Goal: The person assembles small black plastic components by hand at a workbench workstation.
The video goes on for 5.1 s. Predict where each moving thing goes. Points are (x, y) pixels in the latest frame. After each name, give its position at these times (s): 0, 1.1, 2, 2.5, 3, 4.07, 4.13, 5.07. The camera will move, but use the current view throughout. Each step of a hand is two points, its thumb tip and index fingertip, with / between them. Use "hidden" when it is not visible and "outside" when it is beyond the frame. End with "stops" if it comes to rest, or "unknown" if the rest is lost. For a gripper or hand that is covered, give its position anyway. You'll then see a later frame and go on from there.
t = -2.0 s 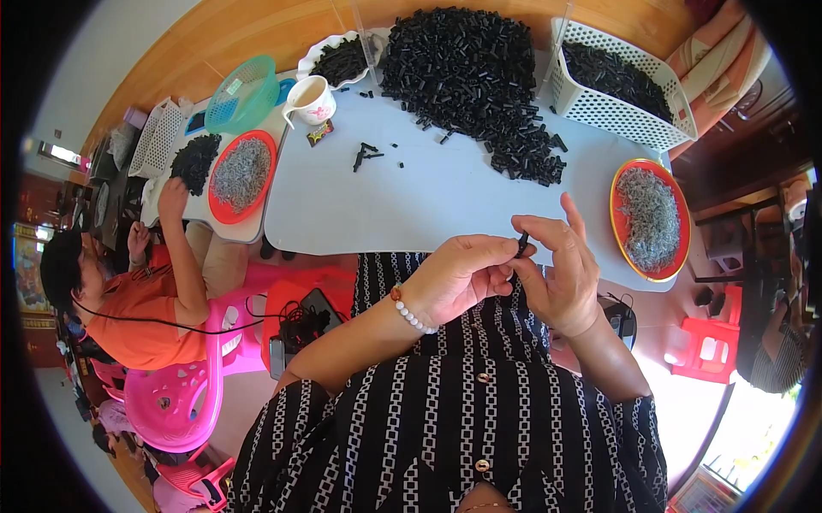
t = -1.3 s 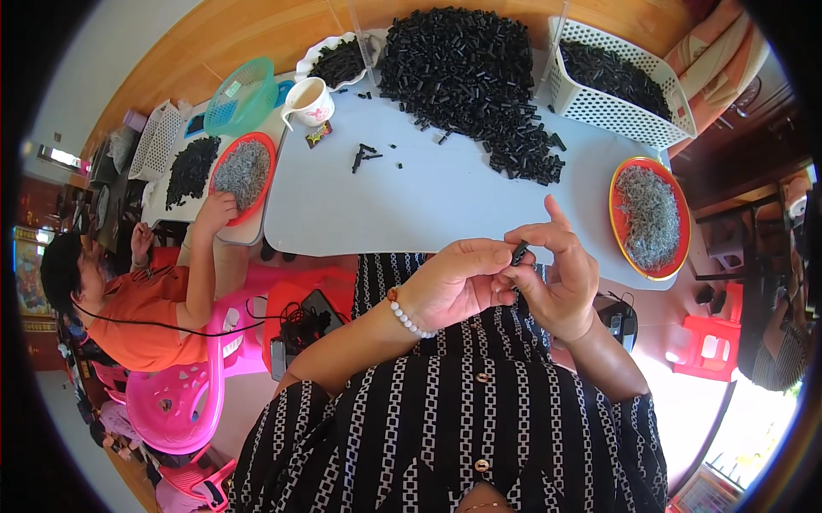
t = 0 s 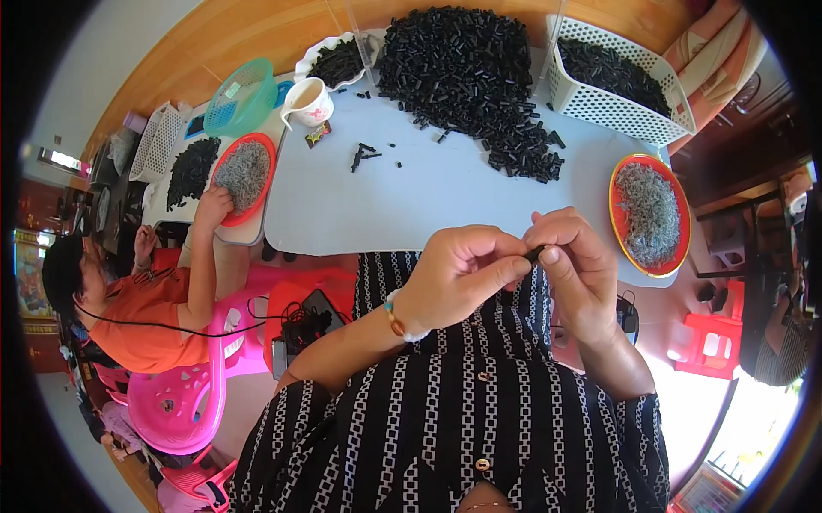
small black plastic tube: (533, 254) (523, 259) (526, 275) (527, 283) (518, 266) (506, 231) (508, 225) hidden
left hand: (522, 264)/(531, 264) (508, 259)/(517, 275) (509, 271)/(527, 274) (509, 278)/(527, 285) (499, 264)/(517, 269) (496, 230)/(508, 234) (497, 227)/(506, 232) (455, 143)/(456, 137)
right hand: (542, 250)/(537, 244) (535, 254)/(521, 242) (516, 288)/(527, 256) (513, 296)/(522, 259) (505, 283)/(518, 244) (508, 242)/(505, 216) (507, 240)/(507, 214) (631, 96)/(638, 71)

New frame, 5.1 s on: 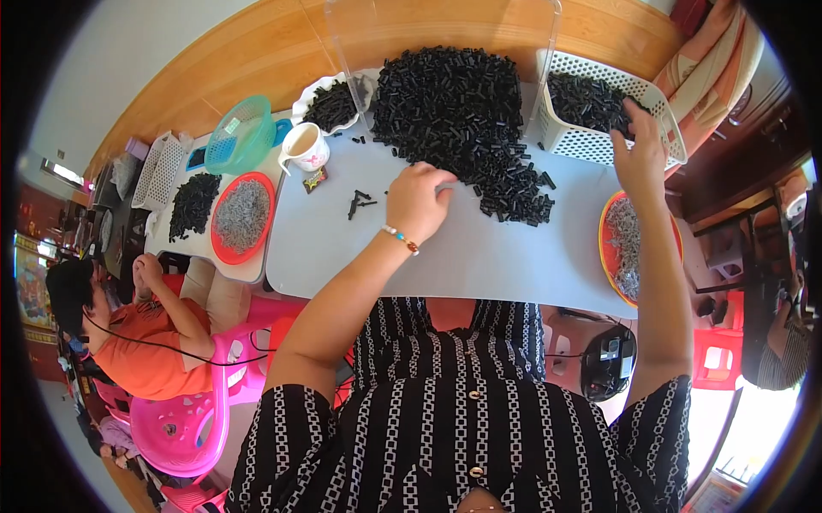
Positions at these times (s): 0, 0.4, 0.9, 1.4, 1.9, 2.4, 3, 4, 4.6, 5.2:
small black plastic tube: hidden hidden (491, 252) (490, 287) (497, 299) (512, 272) hidden hidden (490, 290) (489, 306)
tiny metal spring: hidden hidden hidden hidden hidden (527, 271) (500, 248) hidden (500, 287) hidden
tiny metal spring: hidden hidden hidden hidden hidden hidden (501, 251) (476, 253) stops
left hand: (448, 189)/(448, 182) (479, 184)/(475, 179) (486, 257)/(494, 240) (484, 292)/(499, 277) (484, 298)/(507, 286) (525, 279)/(529, 267) (493, 248)/(492, 249) (462, 245)/(465, 240) (487, 302)/(488, 280) (482, 310)/(477, 294)
right hand: (621, 133)/(628, 106) (620, 239)/(620, 239) (615, 236)/(616, 234) (621, 238)/(623, 234) (627, 243)/(626, 239) (541, 272)/(535, 265) (507, 253)/(506, 246) (511, 266)/(514, 266) (510, 290)/(505, 287) (507, 310)/(499, 299)

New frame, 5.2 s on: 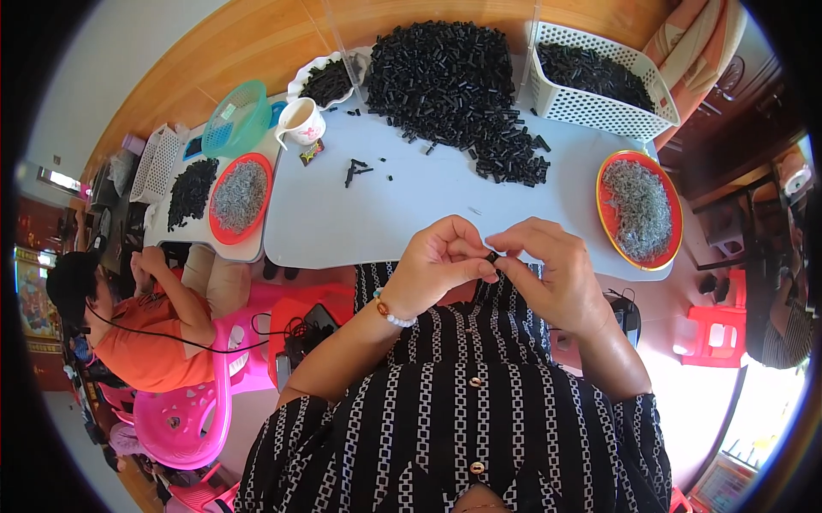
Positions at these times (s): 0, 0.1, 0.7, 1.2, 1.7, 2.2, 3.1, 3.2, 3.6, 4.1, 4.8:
small black plastic tube: (491, 258) (492, 261) (465, 238) (467, 231) (479, 240) (497, 253) (494, 254) (495, 257) (526, 190) hidden hidden
small black plastic pin: hidden hidden hidden hidden (499, 218) (501, 245) hidden hidden hidden hidden hidden
left hand: (484, 264)/(477, 248) (482, 265)/(484, 250) (452, 240)/(466, 232) (454, 233)/(472, 226) (465, 246)/(481, 238) (481, 259)/(497, 250) (482, 256)/(493, 253) (484, 255)/(494, 252) (481, 233)/(489, 225) (440, 152)/(442, 145) (475, 225)/(484, 213)
right hand: (509, 260)/(499, 248) (507, 265)/(496, 251) (505, 188)/(504, 186) (493, 183)/(492, 182) (511, 215)/(504, 208) (512, 236)/(508, 232) (504, 264)/(492, 243) (503, 264)/(490, 244) (535, 201)/(528, 172) (605, 103)/(610, 76) (610, 197)/(609, 196)

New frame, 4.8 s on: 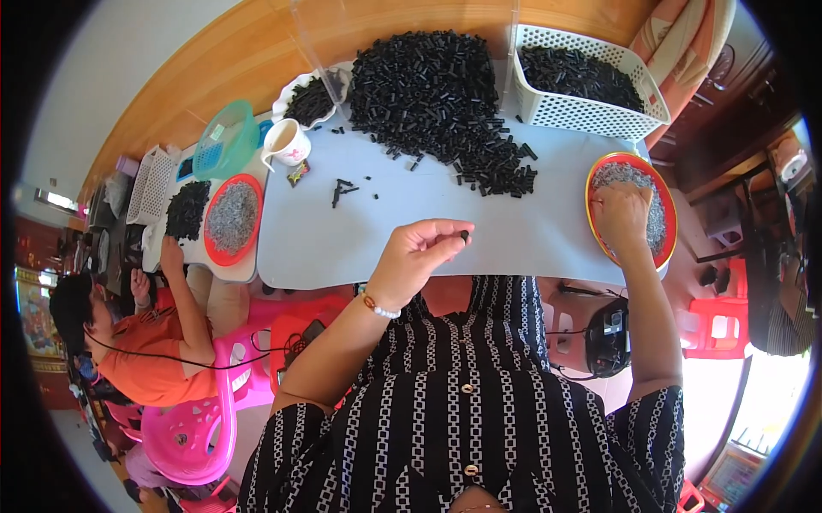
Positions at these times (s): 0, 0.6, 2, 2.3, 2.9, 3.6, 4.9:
small black plastic tube: (465, 235) (465, 275) (468, 260) (461, 258) (473, 257) (486, 269) (484, 274)
small black plastic pin: hidden hidden hidden hidden (477, 184) (488, 264) hidden
left hand: (460, 242)/(468, 228) (453, 273)/(469, 265) (453, 267)/(462, 253) (447, 265)/(454, 249) (459, 264)/(475, 250) (472, 276)/(486, 266) (467, 269)/(486, 275)
right hand: (601, 201)/(600, 200) (608, 196)/(607, 192) (485, 196)/(482, 193) (462, 179)/(468, 178) (488, 188)/(480, 179) (504, 260)/(487, 254) (478, 284)/(478, 261)

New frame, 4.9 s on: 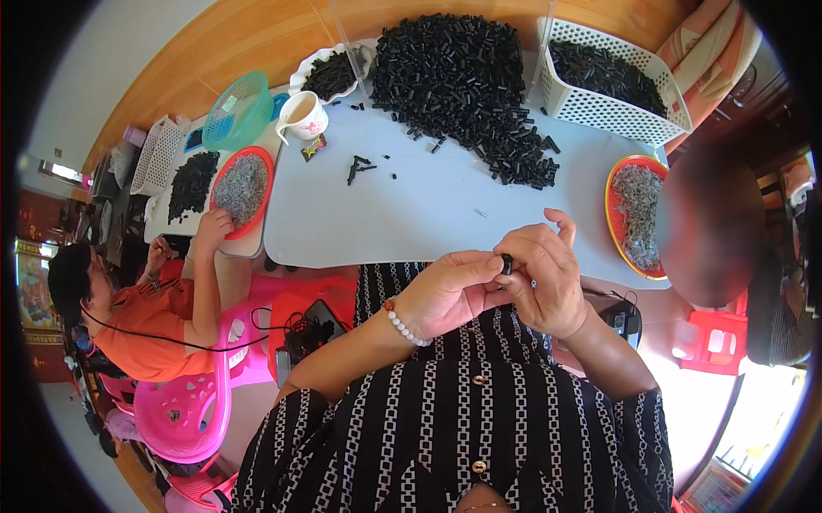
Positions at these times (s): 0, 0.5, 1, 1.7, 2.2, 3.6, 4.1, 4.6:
small black plastic tube: hidden hidden hidden (479, 217) (490, 247) stops
tiny metal spring: (480, 213) hidden hidden hidden (499, 245) hidden hidden hidden
left hand: (488, 256)/(508, 264) (482, 227)/(494, 224) (469, 162)/(479, 155) (474, 230)/(477, 214) (484, 255)/(491, 247) (475, 252)/(494, 246) (469, 250)/(489, 245) (474, 248)/(492, 239)
right hand: (499, 273)/(502, 249) (545, 189)/(542, 158) (617, 117)/(617, 93) (486, 219)/(488, 213) (509, 248)/(505, 239) (526, 219)/(519, 206) (500, 179)/(500, 172) (518, 220)/(510, 215)

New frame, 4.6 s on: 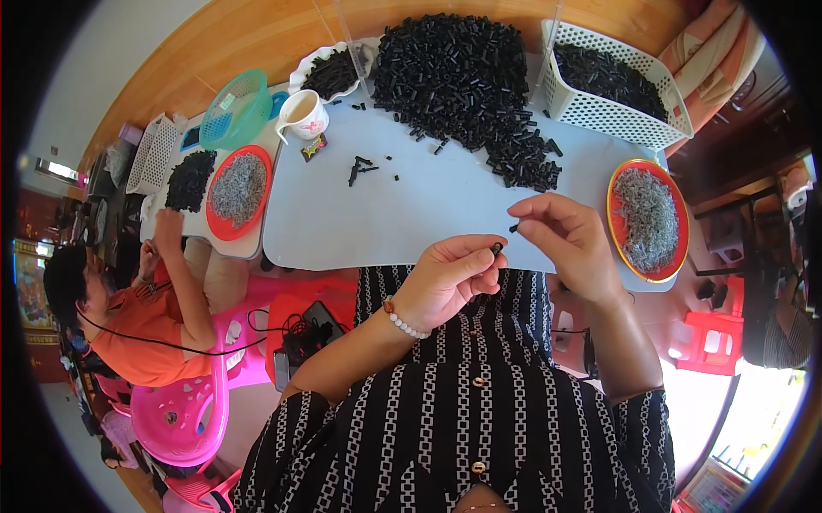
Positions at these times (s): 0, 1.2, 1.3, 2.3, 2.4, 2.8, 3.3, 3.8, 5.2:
small black plastic tube: (496, 249) (506, 255) (505, 257) (505, 257) (505, 259) (501, 269) hidden hidden hidden
small black plastic pin: (514, 228) (510, 254) (510, 254) hidden hidden hidden hidden hidden hidden
left hand: (480, 252)/(498, 243) (495, 259)/(504, 247) (495, 258)/(504, 247) (490, 252)/(510, 256) (489, 254)/(507, 260) (486, 261)/(507, 266) (474, 171)/(479, 161) (462, 172)/(464, 165) (499, 224)/(505, 218)
right hand: (525, 225)/(517, 219) (523, 245)/(530, 243) (521, 245)/(528, 243) (501, 267)/(506, 239) (500, 269)/(504, 240) (498, 279)/(496, 253) (623, 89)/(625, 61) (628, 210)/(628, 205) (550, 219)/(544, 211)

